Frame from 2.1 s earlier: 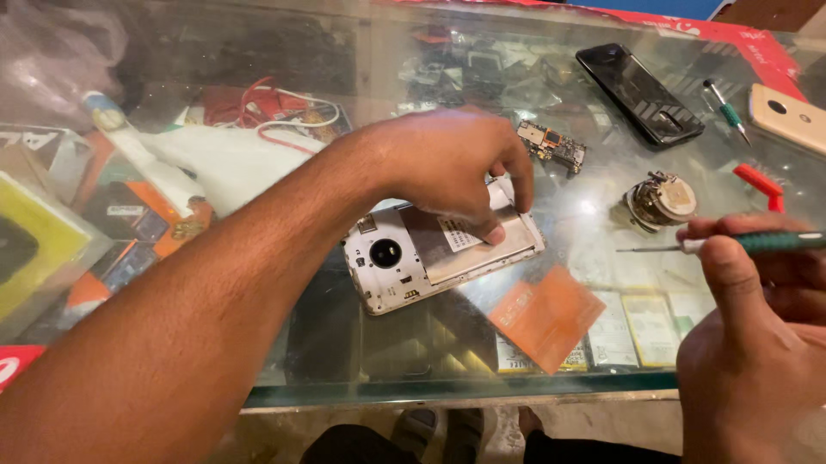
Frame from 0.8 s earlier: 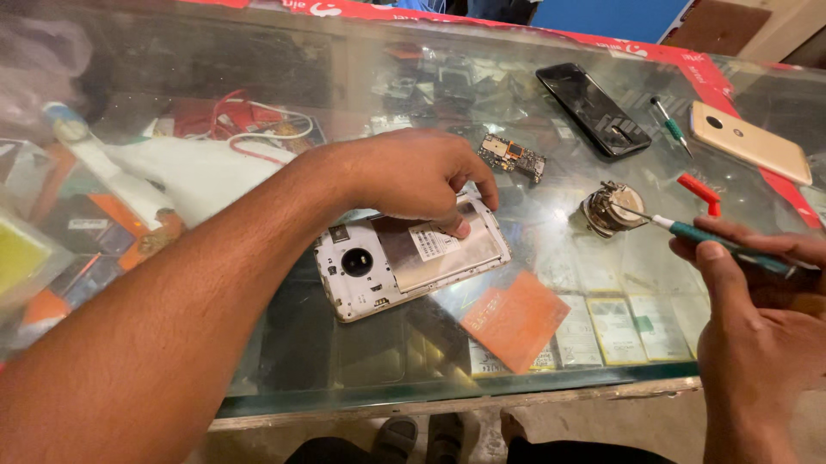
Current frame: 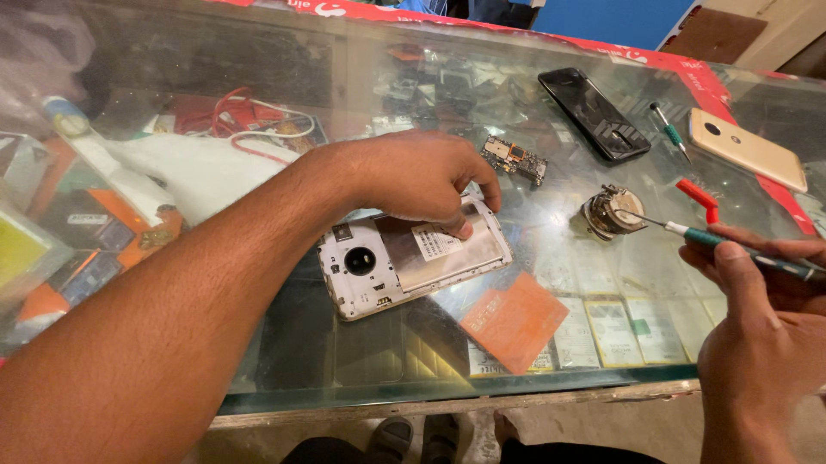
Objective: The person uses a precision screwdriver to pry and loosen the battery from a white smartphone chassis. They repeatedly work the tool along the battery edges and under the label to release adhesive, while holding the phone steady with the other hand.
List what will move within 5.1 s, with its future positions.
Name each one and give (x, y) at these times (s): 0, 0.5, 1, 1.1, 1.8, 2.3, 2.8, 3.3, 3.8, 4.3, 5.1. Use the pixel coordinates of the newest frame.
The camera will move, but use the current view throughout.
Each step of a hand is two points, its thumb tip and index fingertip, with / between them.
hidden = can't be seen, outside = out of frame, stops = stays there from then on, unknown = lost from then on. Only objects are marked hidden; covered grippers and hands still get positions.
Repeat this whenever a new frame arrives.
teal precision screwdriver with white collar and black cap: (718, 242) (730, 244) (578, 254) (577, 247) (592, 244) (596, 242) (589, 248) (587, 249) (586, 250) (587, 251) (570, 241)
left hand: (461, 239)/(491, 207) (459, 237)/(491, 207) (470, 220)/(499, 188) (468, 219)/(489, 207) (482, 236)/(482, 223) (475, 222)/(484, 222) (475, 236)/(477, 227) (472, 236)/(475, 228) (470, 235)/(476, 230) (463, 240)/(472, 230) (431, 266)/(484, 213)
right hand: (734, 250)/(764, 249) (754, 265)/(763, 252) (601, 254)/(628, 242) (601, 245)/(624, 236) (615, 245)/(642, 233) (617, 243)/(645, 239) (610, 250)/(639, 242) (608, 249)/(636, 237) (603, 250)/(637, 239) (609, 251)/(640, 239) (573, 239)/(658, 193)

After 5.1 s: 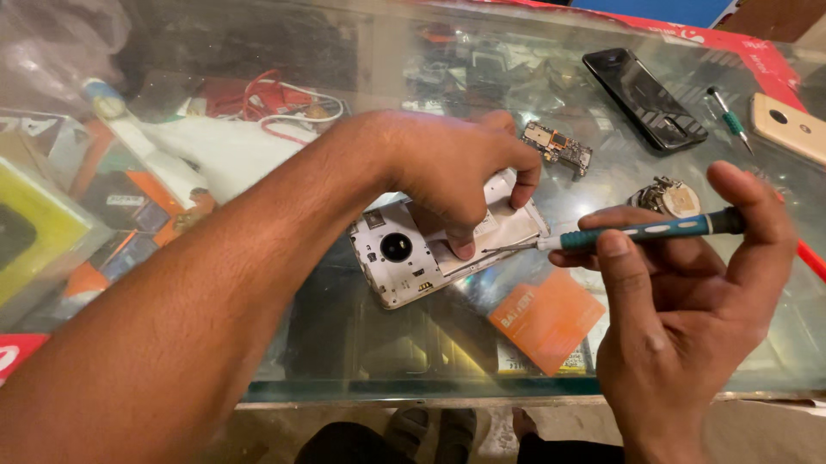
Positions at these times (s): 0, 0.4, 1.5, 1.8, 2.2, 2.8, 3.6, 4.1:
teal precision screwdriver with white collar and black cap: (612, 236) (602, 235) (601, 239) (600, 239) (600, 241) (600, 242) (599, 241) (583, 218)
right hand: (615, 234)/(716, 186) (603, 232)/(701, 167) (598, 234)/(691, 162) (598, 236)/(690, 165) (596, 238)/(697, 175) (594, 241)/(697, 181) (591, 243)/(698, 179) (561, 220)/(671, 133)

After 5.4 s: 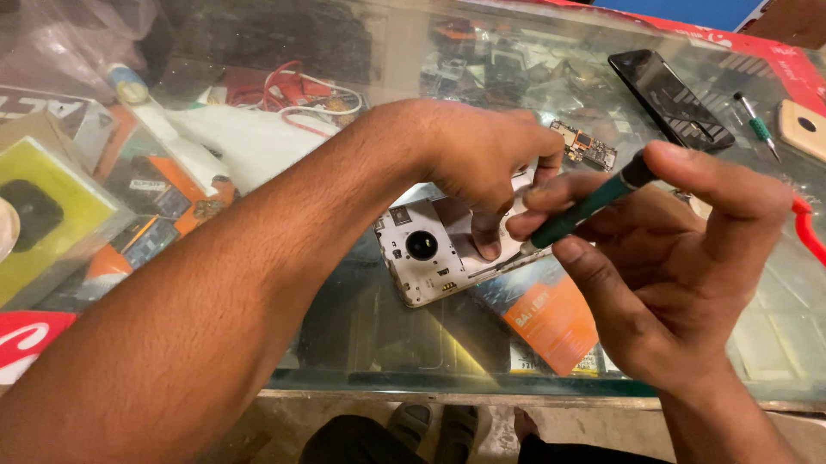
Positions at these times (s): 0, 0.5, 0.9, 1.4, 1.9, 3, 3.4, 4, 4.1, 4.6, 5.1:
teal precision screwdriver with white collar and black cap: (578, 214) (569, 200) (566, 198) (563, 200) (575, 201) (558, 197) (580, 205) (607, 187) (592, 181) (592, 225) (522, 313)
right hand: (559, 248)/(644, 159) (533, 237)/(643, 137) (532, 232)/(645, 131) (524, 235)/(640, 134) (558, 237)/(627, 137) (530, 233)/(629, 136) (530, 235)/(669, 159) (546, 198)/(584, 200) (552, 211)/(587, 219) (593, 258)/(576, 234) (580, 283)/(569, 253)

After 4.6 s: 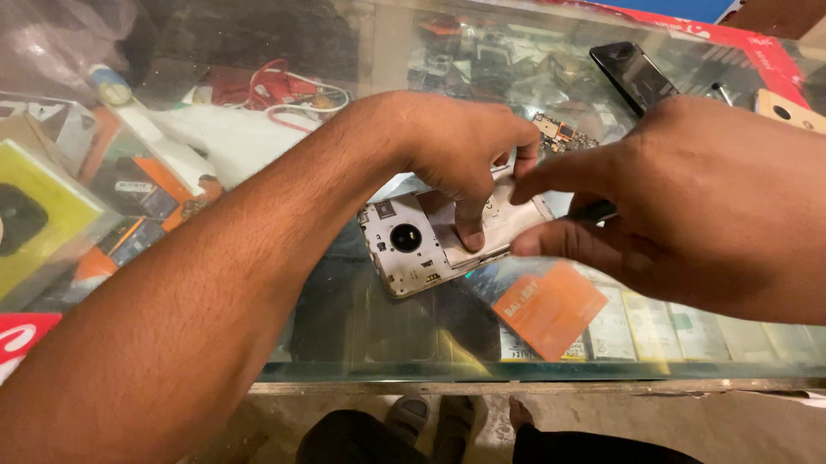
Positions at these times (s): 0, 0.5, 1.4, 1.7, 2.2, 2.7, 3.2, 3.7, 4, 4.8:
teal precision screwdriver with white collar and black cap: (578, 217) (512, 304) (489, 344) (704, 307) (728, 278) (739, 291) (759, 303) (734, 273) (727, 277) (757, 268)
left hand: (469, 247)/(510, 178) (468, 245)/(513, 175) (470, 245)/(517, 174) (461, 248)/(509, 176) (447, 255)/(498, 185) stops
right hand: (579, 249)/(563, 225) (567, 273)/(557, 244) (488, 394)/(474, 348) (705, 318)/(711, 291) (722, 281)/(743, 273) (734, 293)/(750, 292) (760, 307)/(784, 308) (735, 269)/(757, 271) (731, 272)/(749, 273) (777, 255)/(774, 272)

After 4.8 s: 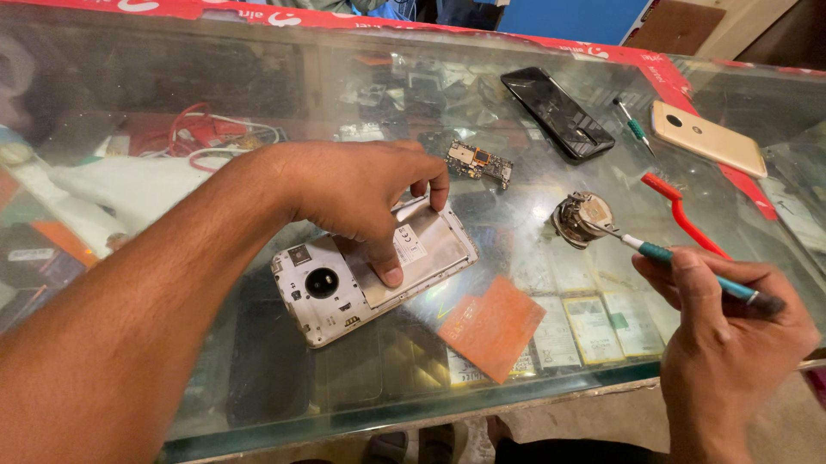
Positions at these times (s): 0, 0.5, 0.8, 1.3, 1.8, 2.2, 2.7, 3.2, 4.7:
teal precision screwdriver with white collar and black cap: (679, 262) (680, 261) (677, 261) (677, 261) (679, 263) (690, 266) (532, 294) (528, 288) (530, 285)
left hand: (391, 286)/(433, 210) (389, 285)/(430, 211) (393, 285)/(437, 208) (393, 287)/(439, 207) (392, 287)/(435, 210) (398, 281)/(436, 208) (415, 279)/(461, 238) (422, 281)/(439, 265) (406, 301)/(429, 269)
right hand: (691, 250)/(692, 265) (691, 249)/(690, 266) (688, 250)/(687, 264) (690, 249)/(688, 266) (692, 249)/(691, 266) (708, 260)/(715, 269) (544, 289)/(549, 288) (540, 277)/(544, 282) (550, 270)/(559, 282)

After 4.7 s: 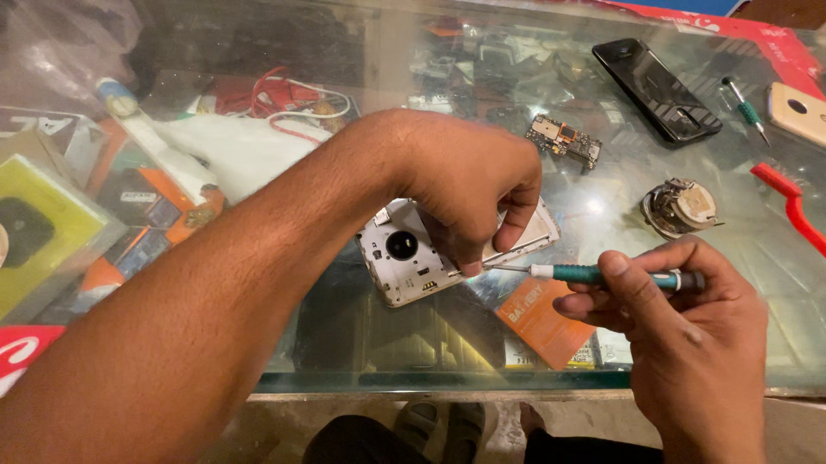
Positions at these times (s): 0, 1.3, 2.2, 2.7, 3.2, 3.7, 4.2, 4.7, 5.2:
teal precision screwdriver with white collar and black cap: (594, 275) (563, 325) (552, 331) (548, 331) (548, 332) (545, 333) (566, 331) (575, 333) (645, 329)
left hand: (463, 276)/(489, 247) (466, 254)/(487, 218) (472, 252)/(488, 221) (472, 250)/(487, 222) (472, 248)/(486, 224) (471, 251)/(485, 221) (469, 253)/(483, 223) (467, 255)/(479, 223) (466, 239)/(495, 213)
right hand: (619, 261)/(627, 274) (553, 337)/(573, 312) (547, 342)/(561, 315) (544, 342)/(560, 318) (541, 345)/(557, 322) (538, 346)/(555, 323) (560, 339)/(581, 315) (571, 341)/(588, 317) (639, 329)/(646, 320)

